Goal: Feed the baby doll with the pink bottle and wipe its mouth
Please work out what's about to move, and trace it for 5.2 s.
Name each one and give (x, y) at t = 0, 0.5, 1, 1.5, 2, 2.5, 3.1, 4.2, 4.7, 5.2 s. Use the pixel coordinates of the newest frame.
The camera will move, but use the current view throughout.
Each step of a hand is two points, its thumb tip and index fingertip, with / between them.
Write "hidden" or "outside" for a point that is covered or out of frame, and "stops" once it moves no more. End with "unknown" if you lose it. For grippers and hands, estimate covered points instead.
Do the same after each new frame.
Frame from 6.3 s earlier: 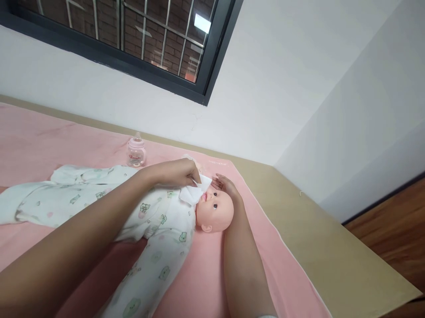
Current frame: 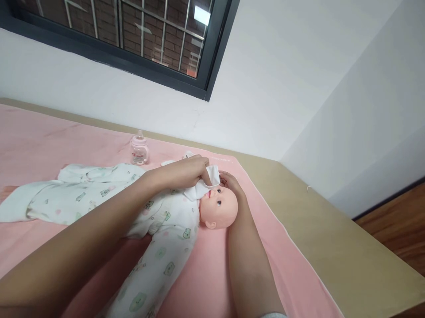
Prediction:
white tissue: (204, 184) (204, 186) (204, 182) (197, 165) (197, 151) (196, 154) (192, 138) (196, 155) stops
clear bottle cap: hidden hidden hidden hidden hidden hidden hidden (239, 169) (243, 168) (250, 170)
left hand: (198, 178)/(207, 192) (198, 181)/(207, 196) (198, 177)/(208, 192) (192, 154)/(198, 163) (195, 153)/(190, 130) (170, 139)/(171, 120) unknown
right hand: (216, 175)/(219, 176) (219, 175)/(219, 178) (220, 170)/(220, 171) (207, 172)/(201, 149) (208, 146)/(206, 147) (216, 148)/(213, 143) (200, 147)/(199, 138) unknown

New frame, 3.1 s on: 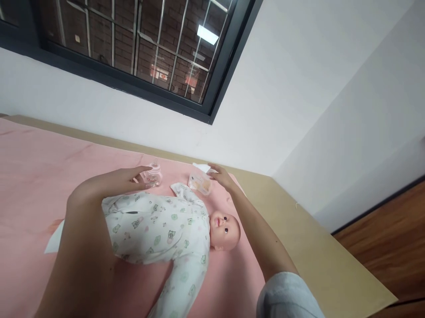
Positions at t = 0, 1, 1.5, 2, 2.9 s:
white tissue: (202, 168) (203, 181) stops
pink baby bottle: (152, 177) (152, 177) (154, 173) (154, 174) (192, 202)
clear bottle cap: hidden (244, 204) (247, 203) (253, 207) (252, 202)

